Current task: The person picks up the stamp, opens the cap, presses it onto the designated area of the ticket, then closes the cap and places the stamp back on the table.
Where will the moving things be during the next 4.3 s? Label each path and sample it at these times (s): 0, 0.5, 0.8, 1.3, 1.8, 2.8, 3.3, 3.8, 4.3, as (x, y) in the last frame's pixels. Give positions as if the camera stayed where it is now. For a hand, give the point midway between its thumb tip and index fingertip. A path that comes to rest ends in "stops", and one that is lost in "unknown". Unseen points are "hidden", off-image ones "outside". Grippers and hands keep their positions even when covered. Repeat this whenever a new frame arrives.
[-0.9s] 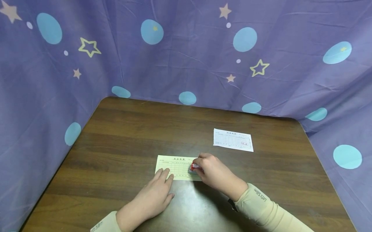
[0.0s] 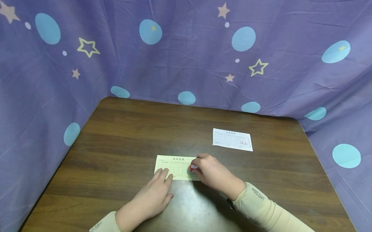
red and gray stamp: (192, 168) (192, 169) (201, 160) (229, 150) (246, 148) (263, 146) (265, 146) (267, 148) (256, 154)
yellow paper ticket: (178, 168) (178, 168) (177, 166) (183, 149) (204, 150) (226, 153) (229, 156) stops
white paper ticket: (232, 139) (232, 139) (232, 139) (232, 139) (242, 140) (259, 140) stops
left hand: (168, 185) (168, 185) (167, 183) (174, 164) (194, 163) (217, 168) (219, 170) (204, 171) (203, 171)
right hand: (188, 169) (189, 170) (197, 161) (228, 152) (245, 148) (263, 146) (264, 146) (267, 149) (256, 153)

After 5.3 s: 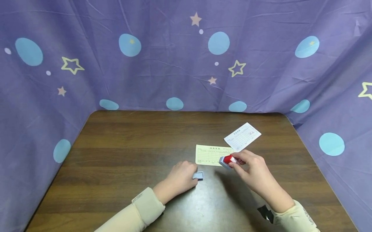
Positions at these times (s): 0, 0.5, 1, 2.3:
red and gray stamp: (228, 161) (213, 169) (210, 170) (210, 171)
left hand: (190, 178) (194, 177) (198, 175) (201, 173)
right hand: (226, 161) (212, 169) (209, 170) (209, 173)

